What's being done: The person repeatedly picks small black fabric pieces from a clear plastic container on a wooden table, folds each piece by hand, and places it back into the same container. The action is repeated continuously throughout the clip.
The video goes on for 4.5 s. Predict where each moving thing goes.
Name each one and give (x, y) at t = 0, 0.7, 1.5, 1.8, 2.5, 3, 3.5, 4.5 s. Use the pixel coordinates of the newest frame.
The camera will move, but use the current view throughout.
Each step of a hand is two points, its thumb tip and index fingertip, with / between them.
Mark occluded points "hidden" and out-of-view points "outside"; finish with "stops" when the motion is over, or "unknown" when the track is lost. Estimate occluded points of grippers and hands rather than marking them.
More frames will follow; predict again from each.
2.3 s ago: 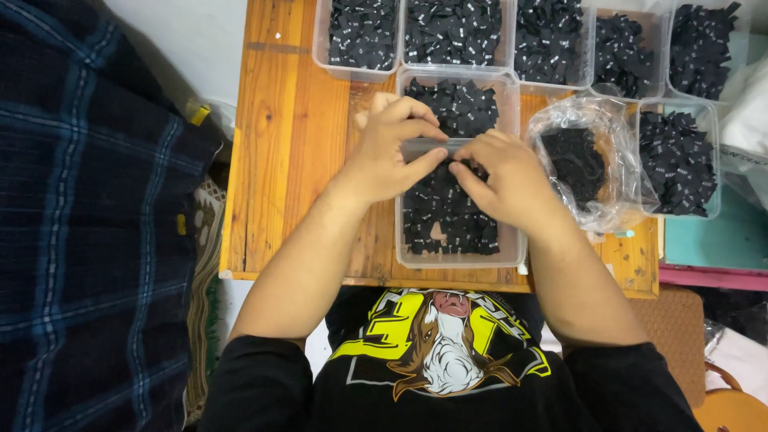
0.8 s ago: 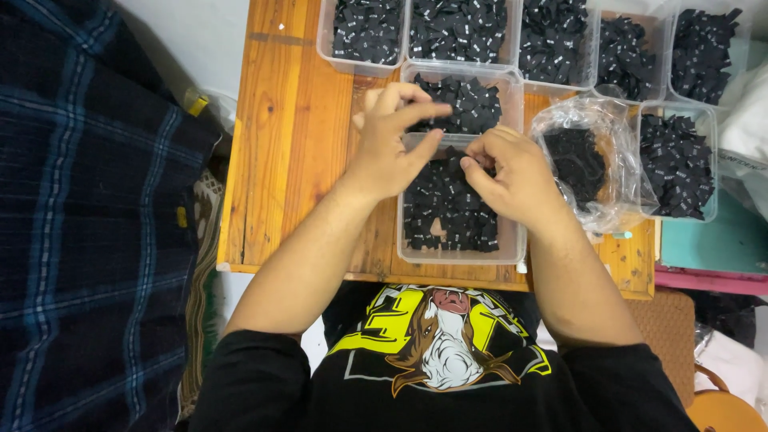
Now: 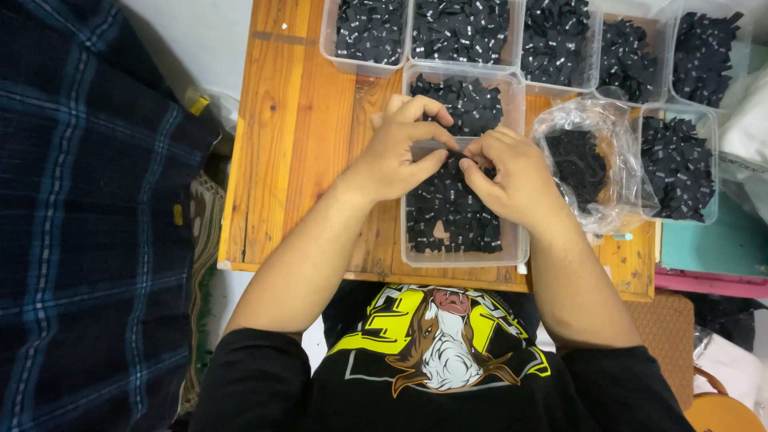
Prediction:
left hand: (447, 157)/(456, 153) (446, 140)/(446, 141) (455, 156)/(449, 151) (455, 157)/(448, 151) (449, 141)/(446, 141) (437, 123)/(439, 121) (453, 148)/(446, 146) (445, 127)/(446, 114)

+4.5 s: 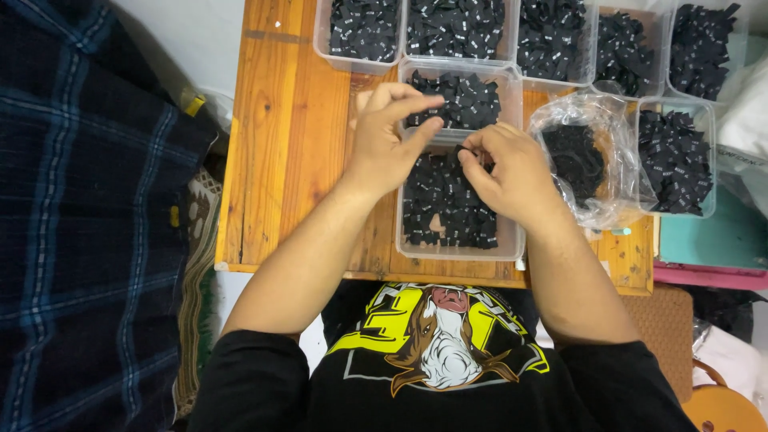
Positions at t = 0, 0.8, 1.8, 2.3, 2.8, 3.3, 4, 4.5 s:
small black fabric label: hidden hidden hidden hidden (462, 147) (459, 145) (461, 149) (448, 128)
left hand: (440, 124)/(441, 111) (450, 148)/(445, 145) (437, 122)/(445, 115) (443, 138)/(440, 138) (441, 132)/(439, 133) (452, 144)/(448, 139) (458, 152)/(455, 141) (444, 130)/(440, 127)
right hand: (465, 150)/(467, 151) (467, 146)/(470, 146) (464, 148)/(470, 152) (468, 145)/(472, 150) (463, 150)/(469, 151) (466, 147)/(470, 148) (463, 153)/(462, 149) (453, 162)/(458, 157)

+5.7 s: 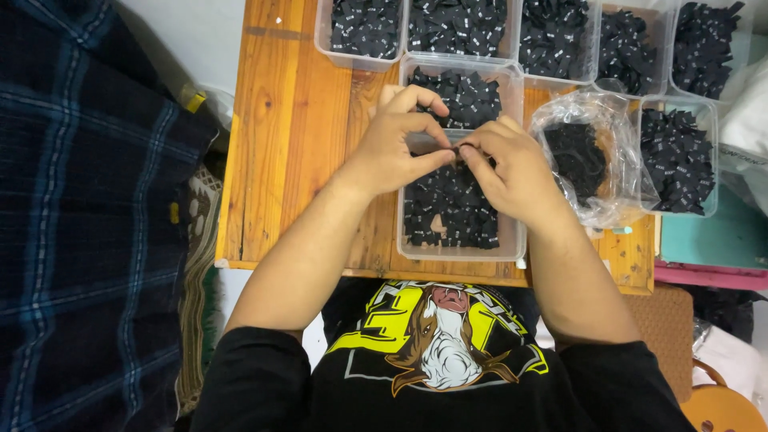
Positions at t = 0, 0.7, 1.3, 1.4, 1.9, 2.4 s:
small black fabric label: hidden hidden (457, 148) (456, 148) (449, 128) hidden
left hand: (457, 157)/(446, 148) (444, 143)/(438, 142) (455, 152)/(452, 143) (454, 149)/(450, 146) (441, 124)/(438, 126) (426, 111)/(435, 97)
right hand: (464, 145)/(461, 149) (458, 147)/(461, 152) (454, 154)/(462, 156) (452, 156)/(462, 156) (446, 164)/(460, 169) (435, 195)/(442, 158)

